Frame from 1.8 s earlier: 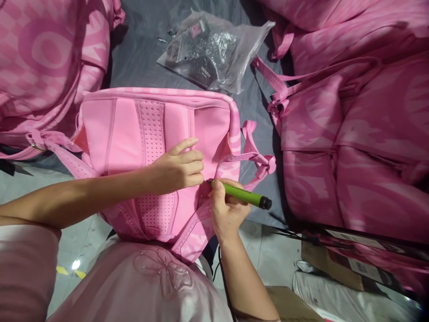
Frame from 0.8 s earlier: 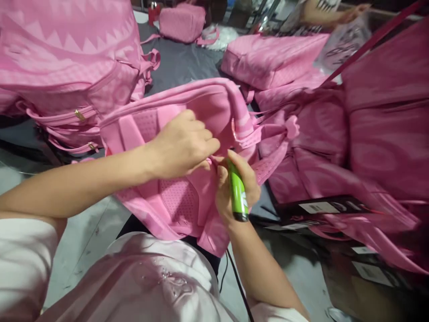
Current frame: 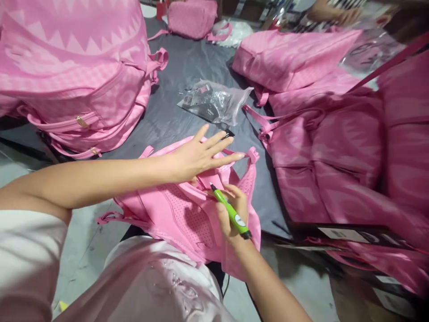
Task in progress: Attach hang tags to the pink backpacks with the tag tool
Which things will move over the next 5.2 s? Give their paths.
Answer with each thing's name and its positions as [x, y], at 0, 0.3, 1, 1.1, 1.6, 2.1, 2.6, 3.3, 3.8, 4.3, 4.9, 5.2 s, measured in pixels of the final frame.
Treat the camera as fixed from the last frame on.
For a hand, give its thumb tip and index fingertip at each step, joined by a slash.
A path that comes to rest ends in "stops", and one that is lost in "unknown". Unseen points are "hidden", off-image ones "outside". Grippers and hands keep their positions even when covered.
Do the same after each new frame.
pink patterned backpack: [188, 204] [194, 201] [196, 195] [195, 196] [192, 195] [192, 193] [191, 196] [191, 196] [193, 193] [194, 194] [191, 194] [188, 195]
green pen-shaped tag tool: [231, 212] [225, 198] [221, 188] [218, 185] [215, 183] [217, 185] [203, 180] [208, 182] [204, 179] [198, 171] [196, 171] [194, 169]
left hand: [202, 170]/[241, 154] [208, 162]/[236, 152] [205, 156]/[225, 147] [206, 157]/[225, 147] [208, 160]/[226, 149] [207, 157]/[225, 149] [180, 161]/[216, 132] [182, 147]/[211, 137] [181, 152]/[202, 130] stops
right hand: [211, 202]/[217, 186] [212, 192]/[213, 185] [210, 186]/[207, 177] [208, 184]/[206, 176] [207, 180]/[202, 174] [205, 179]/[202, 174] [195, 178]/[194, 169] [199, 180]/[198, 169] [196, 178]/[195, 168] [190, 168]/[187, 158] [188, 167]/[186, 159] [186, 167]/[183, 160]

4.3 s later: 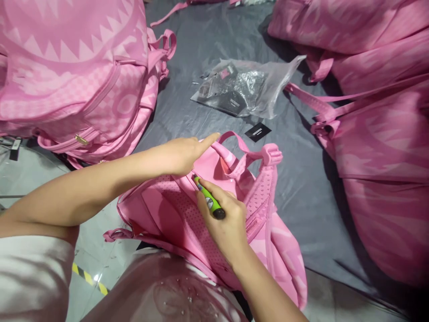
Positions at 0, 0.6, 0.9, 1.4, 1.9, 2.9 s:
pink patterned backpack: [208, 224] [201, 224] [198, 225] [199, 217] [199, 217] [181, 228]
green pen-shaped tag tool: [210, 199] [207, 198] [204, 194] [281, 131] [337, 142] [199, 189]
black hang tag: [257, 132] [257, 132] [257, 132] [259, 130] [300, 133] hidden
left hand: [191, 165]/[216, 136] [191, 163]/[216, 136] [191, 163]/[215, 136] [189, 161]/[215, 137] [191, 160]/[215, 135] [171, 188]/[174, 150]
right hand: [199, 193]/[195, 180] [196, 192]/[194, 180] [194, 191]/[190, 181] [271, 134]/[255, 128] [306, 133]/[297, 140] [202, 191]/[194, 192]

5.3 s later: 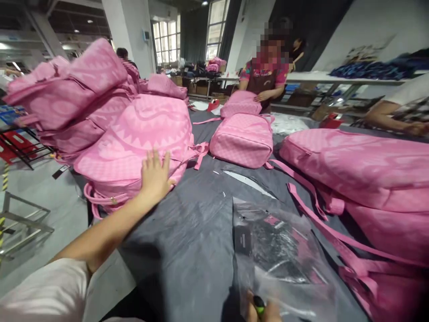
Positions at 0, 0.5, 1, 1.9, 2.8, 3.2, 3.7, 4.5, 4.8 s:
pink patterned backpack: [141, 143] [134, 134] [180, 276] [172, 284] [174, 272] [175, 266] [180, 265] [181, 260] [182, 259]
green pen-shaped tag tool: hidden [279, 272] outside outside outside outside outside outside outside
left hand: [177, 177]/[169, 151] [7, 87]/[36, 107] [98, 257]/[112, 243] outside/[236, 317] outside/[216, 290] outside/[206, 308] [214, 321]/[209, 309] [213, 317]/[208, 307] [214, 315]/[208, 308]

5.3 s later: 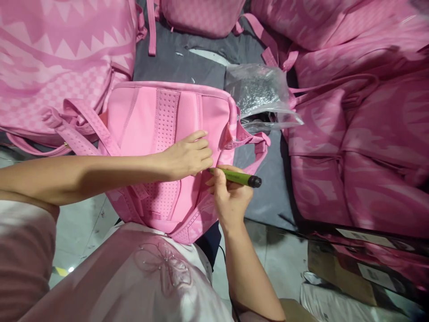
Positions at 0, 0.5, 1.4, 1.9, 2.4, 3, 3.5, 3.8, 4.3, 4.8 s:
pink patterned backpack: [169, 159] [161, 193] [180, 195] [184, 190] [183, 189] [179, 187] [183, 192] [185, 191] [185, 190] [184, 186]
green pen-shaped tag tool: [236, 177] [265, 259] [225, 205] [217, 184] [218, 187] [216, 186] [203, 183] [205, 181] [203, 177] [206, 178]
left hand: [204, 164]/[201, 160] [205, 193]/[198, 177] [198, 159]/[250, 127] [206, 146]/[240, 128] [205, 151]/[233, 129] [199, 143]/[231, 127] [178, 146]/[234, 116] [181, 144]/[229, 120] [182, 144]/[227, 120] [182, 138]/[226, 118]
right hand: [217, 168]/[216, 169] [230, 231]/[261, 227] [211, 197]/[223, 180] [208, 185]/[200, 175] [207, 183]/[199, 174] [206, 185]/[200, 175] [195, 179]/[191, 165] [195, 177]/[193, 163] [194, 174]/[192, 161] [196, 172]/[193, 158]

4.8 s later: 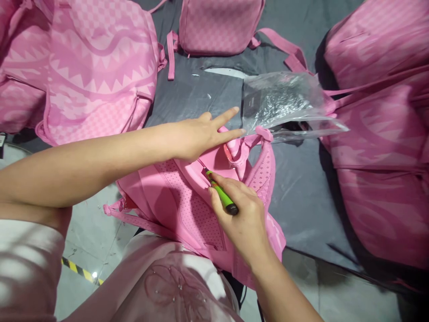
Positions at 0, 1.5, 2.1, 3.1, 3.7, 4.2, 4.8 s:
pink patterned backpack: [200, 201] [200, 199] [197, 199] [199, 195] [204, 196] [197, 197] [193, 207]
green pen-shaped tag tool: [222, 194] [217, 185] [216, 181] hidden hidden hidden hidden
left hand: [197, 153]/[243, 133] [195, 146]/[237, 122] [195, 145]/[235, 122] [192, 143]/[229, 125] [196, 143]/[231, 123] [194, 145]/[231, 123] [192, 149]/[228, 123]
right hand: [210, 187]/[208, 173] [206, 178]/[202, 166] [206, 178]/[199, 165] [264, 151]/[259, 146] unknown

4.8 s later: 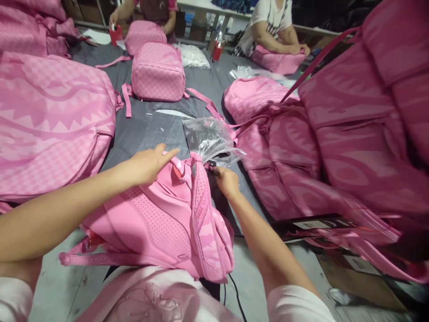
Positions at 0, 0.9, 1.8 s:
pink patterned backpack: [161, 222] [157, 230] [155, 223]
green pen-shaped tag tool: hidden [206, 198] [157, 187]
black hang tag: [211, 167] [183, 185] hidden
left hand: [154, 173]/[177, 152] [157, 195]/[155, 170] [140, 190]/[136, 162]
right hand: [219, 173]/[213, 170] [194, 193]/[188, 192] [152, 188]/[153, 185]

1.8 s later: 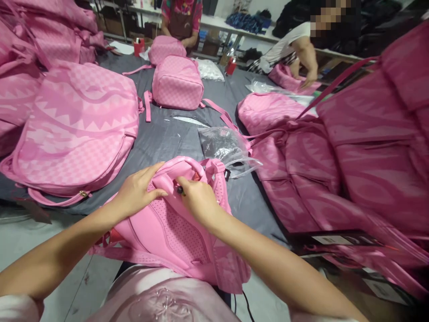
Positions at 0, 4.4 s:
pink patterned backpack: [180, 224] [208, 61]
pink patterned backpack: [77, 125] [159, 191]
left hand: [167, 191]/[164, 164] [207, 174]/[190, 160]

